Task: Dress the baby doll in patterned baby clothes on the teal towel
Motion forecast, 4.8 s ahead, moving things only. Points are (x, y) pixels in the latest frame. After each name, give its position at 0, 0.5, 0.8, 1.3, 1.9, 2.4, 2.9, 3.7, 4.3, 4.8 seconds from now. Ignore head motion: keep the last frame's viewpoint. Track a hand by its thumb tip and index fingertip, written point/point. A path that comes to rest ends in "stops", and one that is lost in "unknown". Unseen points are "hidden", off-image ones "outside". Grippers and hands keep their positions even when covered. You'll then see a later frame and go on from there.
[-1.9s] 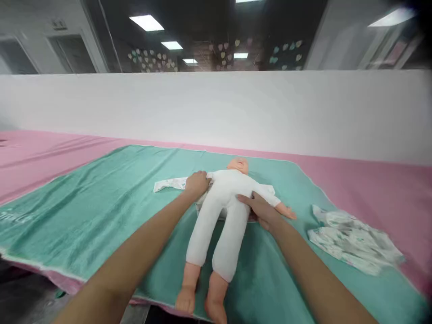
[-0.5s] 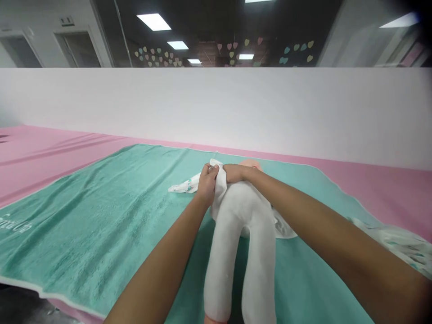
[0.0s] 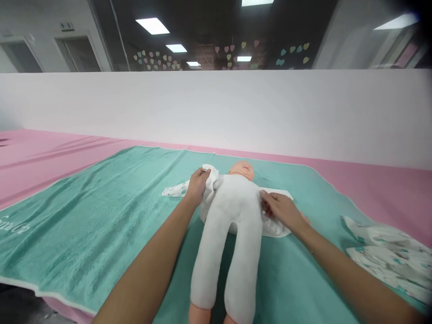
baby doll with white cloth body: (234, 207) (239, 203) (239, 201) (250, 208) (246, 197) (246, 205) (239, 202) (241, 199) (241, 200) (238, 198)
patterned baby shirt: (211, 187) (218, 185) (223, 189) (244, 209) (261, 203) (275, 210) (283, 206) (297, 205) (281, 205) (276, 204)
left hand: (211, 170)/(209, 175) (218, 173)/(216, 176) (223, 172)/(221, 173) (241, 191)/(237, 182) (268, 197)/(276, 194) (251, 178)/(257, 181) (251, 181)/(253, 179) (258, 184)/(257, 178) (268, 188)/(263, 181) (270, 181)/(263, 176)
right hand: (262, 190)/(266, 204) (242, 196)/(253, 188) (245, 193)/(249, 188) (252, 194)/(250, 192) (306, 190)/(301, 198) (286, 191)/(292, 199) (315, 179)/(306, 185) (304, 181)/(292, 181) (299, 189)/(290, 183) (297, 197)/(291, 191)

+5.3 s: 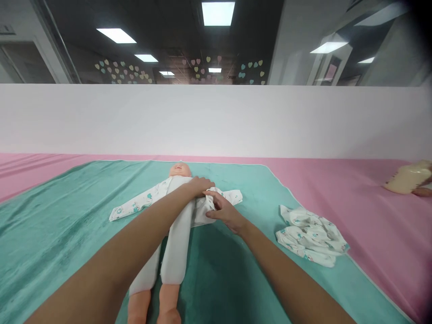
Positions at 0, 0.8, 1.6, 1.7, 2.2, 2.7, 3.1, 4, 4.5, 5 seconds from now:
baby doll with white cloth body: (175, 205) (163, 222) (147, 263) stops
patterned baby shirt: (197, 203) (167, 204) (120, 241) stops
patterned baby pants: (312, 235) (312, 235) (311, 245) (290, 250) hidden hidden hidden (154, 211) (166, 204) (172, 213)
left hand: (211, 194)/(212, 189) (157, 197)/(165, 197) (141, 302)/(158, 277) outside/(154, 281) unknown
right hand: (208, 215)/(205, 194) (182, 230)/(172, 231) (306, 255)/(308, 255) (277, 267)/(286, 270) unknown

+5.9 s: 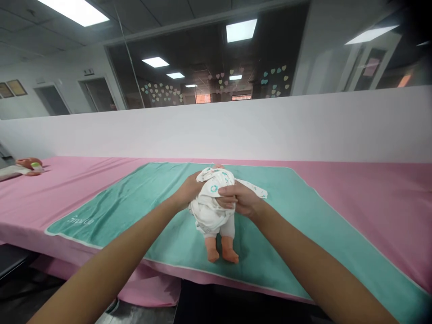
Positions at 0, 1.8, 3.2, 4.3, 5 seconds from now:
baby doll with white cloth body: (219, 214) (220, 205) (219, 202) stops
patterned baby pants: (213, 198) (219, 274) (225, 252) (241, 254) (220, 240)
right hand: (220, 194)/(223, 198) (238, 244)/(232, 232) (235, 213)/(237, 210) (240, 216)/(240, 216) (248, 212)/(242, 210)

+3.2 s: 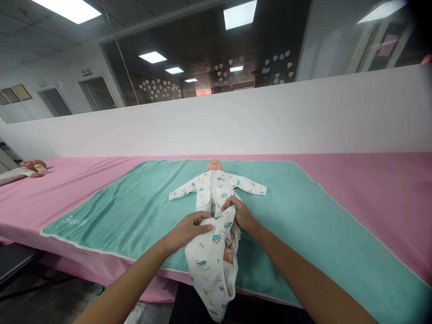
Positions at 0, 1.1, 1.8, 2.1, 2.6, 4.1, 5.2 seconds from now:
patterned baby pants: (213, 257) (229, 258) (208, 240) (208, 247) (200, 239) (206, 227) (204, 230)
left hand: (211, 224)/(213, 221) (226, 260)/(233, 258) (200, 205)/(200, 206) (203, 205)/(203, 204) (197, 207)/(195, 203) (193, 219)/(196, 208) (188, 218)/(191, 201)
right hand: (227, 213)/(229, 209) (232, 217)/(231, 217) (240, 212)/(234, 210) (211, 218)/(214, 216) (204, 209)/(202, 207) (198, 214)/(192, 210) (196, 215)/(189, 207)

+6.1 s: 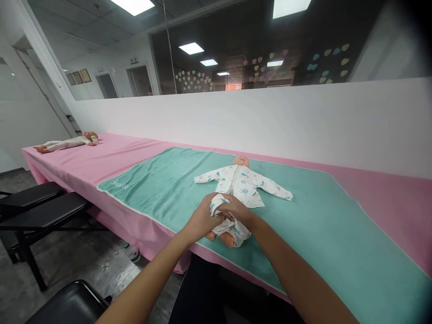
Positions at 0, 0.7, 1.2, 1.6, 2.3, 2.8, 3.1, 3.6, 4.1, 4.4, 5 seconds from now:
baby doll with white cloth body: (235, 194) (235, 200) (233, 198) (233, 193) (232, 189) (232, 189) (232, 189) (232, 189) (236, 188) (237, 186) (236, 184)
patterned baby pants: (227, 221) (216, 231) (222, 229) (222, 222) (225, 224) (225, 224) (224, 224) (228, 218) (233, 219) (236, 211) (234, 212)
left hand: (219, 216)/(220, 194) (203, 232)/(202, 223) (211, 228)/(210, 223) (209, 213)/(210, 205) (230, 184)/(228, 178) (201, 178)/(202, 177) (220, 199)/(219, 201) (229, 198)/(230, 205) (223, 190)/(229, 182) (222, 177)/(227, 175) (230, 174)/(232, 173)
right hand: (216, 208)/(213, 206) (215, 223)/(216, 218) (219, 218)/(217, 209) (222, 221)/(218, 208) (232, 191)/(236, 182) (277, 190)/(278, 190) (244, 207)/(243, 210) (243, 195)/(244, 198) (246, 195)/(241, 181) (257, 186)/(247, 177) (244, 179)/(242, 168)

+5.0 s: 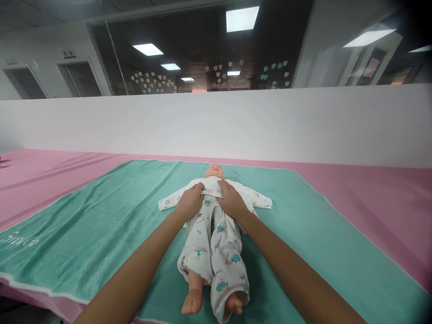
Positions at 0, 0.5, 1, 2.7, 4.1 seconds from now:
patterned baby pants: (215, 241) (218, 238) (222, 240) (219, 237) (222, 233)
left hand: (203, 193)/(206, 191) (203, 191)/(199, 191) (198, 217)/(203, 206) unknown
right hand: (221, 197)/(217, 183) (228, 192)/(229, 190) (236, 206)/(233, 199) (234, 205)/(229, 198) (218, 179)/(223, 186)

